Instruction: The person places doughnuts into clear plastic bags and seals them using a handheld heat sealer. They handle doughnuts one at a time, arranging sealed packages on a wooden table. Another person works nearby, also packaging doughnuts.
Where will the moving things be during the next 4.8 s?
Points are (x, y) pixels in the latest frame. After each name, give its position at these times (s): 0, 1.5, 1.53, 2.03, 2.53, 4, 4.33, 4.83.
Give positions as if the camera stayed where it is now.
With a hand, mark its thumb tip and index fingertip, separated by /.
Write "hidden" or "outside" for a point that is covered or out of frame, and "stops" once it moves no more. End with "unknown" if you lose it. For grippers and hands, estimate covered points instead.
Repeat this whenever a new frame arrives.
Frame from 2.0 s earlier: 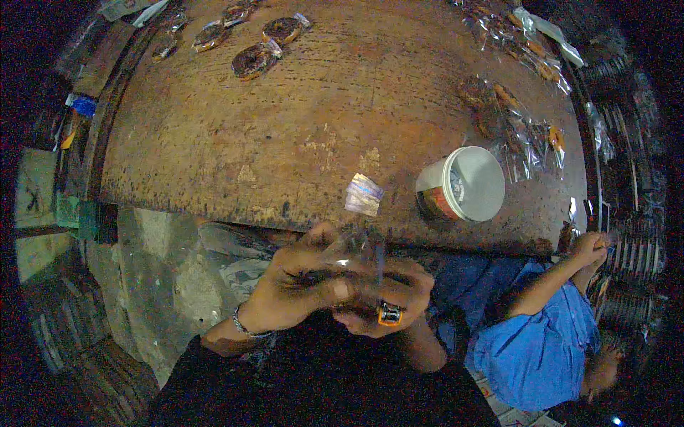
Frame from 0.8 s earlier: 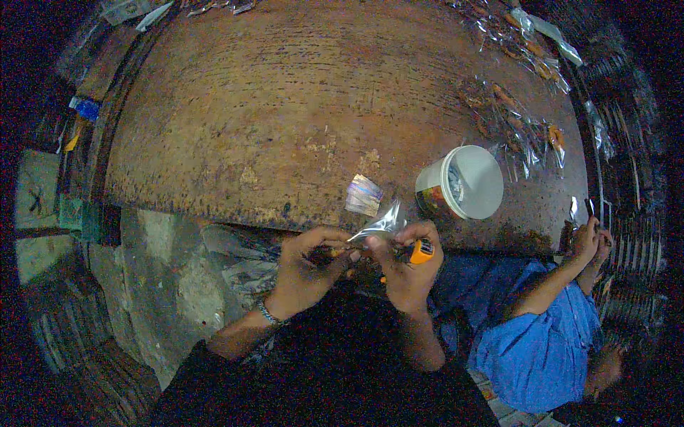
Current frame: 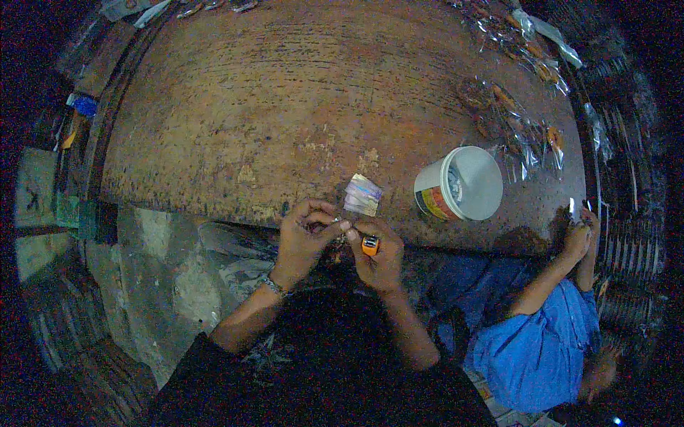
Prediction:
orange stapler: (370, 244) (375, 183) (376, 186) (377, 239) (368, 229) (406, 249) (410, 245) (409, 228)
doughnut in clear bag: (338, 248) (341, 255) (341, 255) (342, 272) (333, 267) hidden hidden hidden
small paper label: hidden (355, 199) (354, 200) (339, 235) (336, 253) hidden hidden hidden
left hand: (342, 224)/(336, 219) (336, 233)/(336, 223) (335, 232)/(334, 220) (332, 240)/(333, 231) (333, 258)/(325, 246) (286, 224)/(276, 185) (274, 220)/(268, 176) (276, 219)/(272, 177)
right hand: (353, 231)/(355, 228) (358, 183)/(374, 177) (359, 186)/(374, 180) (346, 239)/(354, 235) (353, 217)/(351, 221) (407, 260)/(423, 222) (408, 257)/(427, 218) (407, 238)/(421, 203)

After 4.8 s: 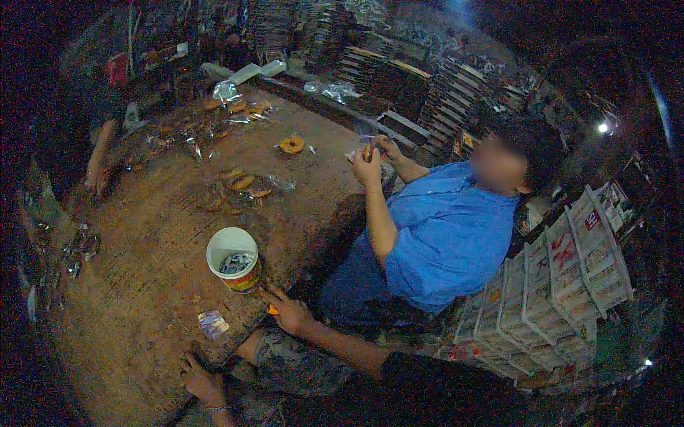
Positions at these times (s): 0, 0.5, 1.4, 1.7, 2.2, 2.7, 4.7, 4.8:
left hand: (212, 378)/(182, 354) (213, 377)/(184, 353) (200, 372)/(178, 350) (197, 366)/(179, 349) (208, 371)/(184, 350) (203, 367)/(183, 346) (207, 374)/(184, 347) (212, 377)/(185, 348)
right hand: (279, 316)/(261, 291) (280, 315)/(264, 289) (274, 309)/(259, 290) (276, 309)/(259, 289) (273, 313)/(261, 293) (275, 315)/(264, 291) (268, 329)/(262, 291) (267, 329)/(262, 290)

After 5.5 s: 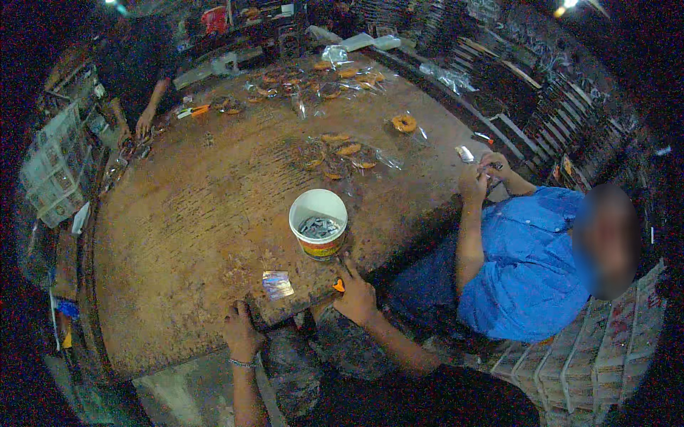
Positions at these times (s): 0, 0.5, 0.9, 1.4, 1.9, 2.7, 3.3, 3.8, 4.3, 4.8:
orange stapler: (339, 286) (342, 288) (373, 261) (368, 165) (435, 260) (319, 313) (304, 319) (300, 326) (315, 344) (329, 327)
doughnut in clear bag: (333, 172) (333, 172) (333, 172) (333, 172) (397, 286) (282, 358) (287, 352) (290, 361) (297, 359) (293, 350)
left hand: (254, 334)/(239, 305) (261, 339)/(242, 308) (262, 340)/(241, 307) (260, 339)/(241, 307) (268, 332)/(267, 328) (259, 352)/(265, 345) (264, 337)/(271, 329) (261, 336)/(267, 327) (278, 348)/(281, 348) (300, 345)/(291, 334)
right hand: (338, 300)/(340, 261) (340, 298)/(340, 263) (363, 269)/(369, 247) (350, 172)/(354, 157) (407, 253)/(406, 240) (297, 315)/(311, 331) (286, 325)/(295, 322) (283, 332)/(282, 331) (293, 354)/(294, 354) (302, 336)/(300, 331)

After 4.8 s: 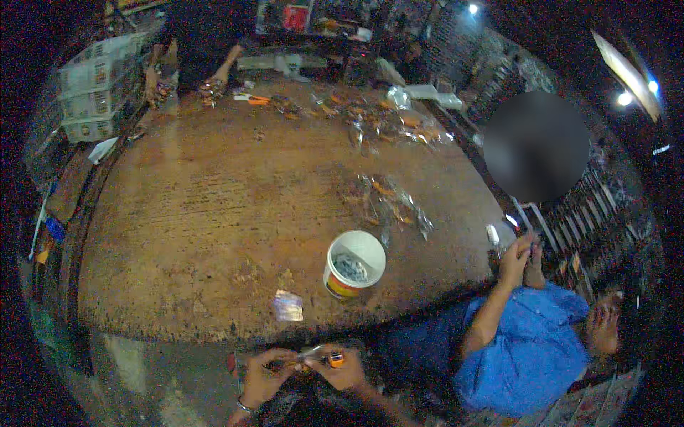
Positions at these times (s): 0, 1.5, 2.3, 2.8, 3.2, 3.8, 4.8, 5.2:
orange stapler: (336, 360) (298, 294) (309, 356) (322, 349) (327, 340) (363, 335) (392, 231) (473, 248)
doughnut in clear bag: (289, 370) (291, 360) (300, 373) (309, 373) (317, 372) (276, 357) (163, 181) (163, 181)
doughnut in clear bag: hidden hidden (383, 211) (383, 211) (383, 211) (383, 211) (371, 219) (421, 241)
small paper label: hidden hidden (287, 352) (296, 353) (307, 353) (253, 329) hidden hidden
left hand: (296, 368)/(290, 355) (282, 345)/(277, 336) (286, 355)/(289, 345) (292, 356)/(291, 349) (305, 361)/(299, 354) (237, 336)/(238, 326) (218, 326)/(220, 325) (236, 331)/(235, 329)
right hand: (306, 362)/(304, 356) (295, 306)/(299, 289) (299, 360)/(298, 349) (306, 352)/(305, 345) (312, 332)/(308, 337) (347, 324)/(347, 326) (374, 240)/(380, 219) (433, 247)/(436, 209)

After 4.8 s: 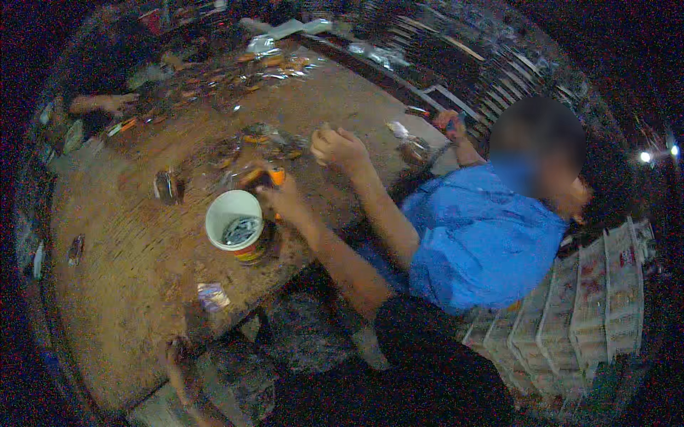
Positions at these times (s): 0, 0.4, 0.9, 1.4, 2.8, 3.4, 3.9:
orange stapler: (277, 178) (326, 164) (262, 320) (258, 317) (251, 334) (252, 327) (276, 300)
doughnut in clear bag: (252, 176) (268, 181) (251, 384) (233, 338) (246, 367) (243, 352) (235, 346)
left hand: (175, 344)/(176, 341) (182, 342)/(181, 340) (250, 377)/(228, 337) (223, 344)/(224, 329) (235, 346)/(219, 334) (233, 339)/(217, 330) (219, 339)/(217, 334)
right hand: (261, 196)/(260, 172) (272, 184)/(267, 141) (255, 368)/(227, 361) (234, 324)/(240, 318) (229, 336)/(227, 329) (235, 329)/(226, 312) (254, 295)/(248, 300)

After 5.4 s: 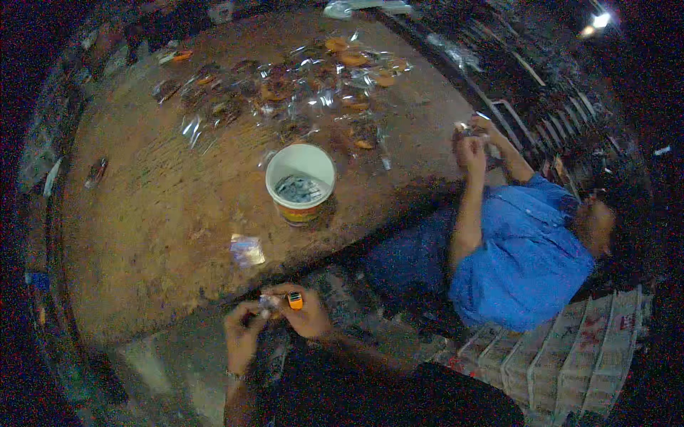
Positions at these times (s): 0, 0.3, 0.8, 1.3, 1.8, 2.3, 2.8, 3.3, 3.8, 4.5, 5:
orange stapler: (295, 301) (309, 299) (287, 288) (258, 243) (254, 234) (297, 296) (310, 273) (313, 281) (332, 264) (329, 297) (317, 300)
doughnut in clear bag: (271, 316) (287, 309) (275, 304) (276, 300) (277, 313) (285, 323) (279, 325) (299, 319) (126, 244) (77, 195) (77, 195)
small paper label: hidden hidden hidden hidden (248, 246) (268, 306) (272, 309) (291, 305) (135, 262) hidden hidden
left hand: (266, 317)/(261, 312) (273, 299)/(269, 295) (263, 291)/(259, 287) (247, 293)/(245, 288) (255, 307)/(254, 301) (268, 311)/(266, 299) (262, 311)/(261, 304) (293, 312)/(285, 306) (152, 294)/(153, 286) (212, 140)/(208, 143) (216, 129)/(210, 132)
right hand: (271, 306)/(265, 300) (282, 296)/(279, 288) (271, 286)/(271, 278) (251, 246)/(254, 229) (248, 242)/(254, 230) (277, 306)/(282, 299) (289, 272)/(292, 277) (289, 274)/(291, 284) (316, 252)/(313, 263) (317, 283)/(313, 292) (305, 292)/(302, 302)

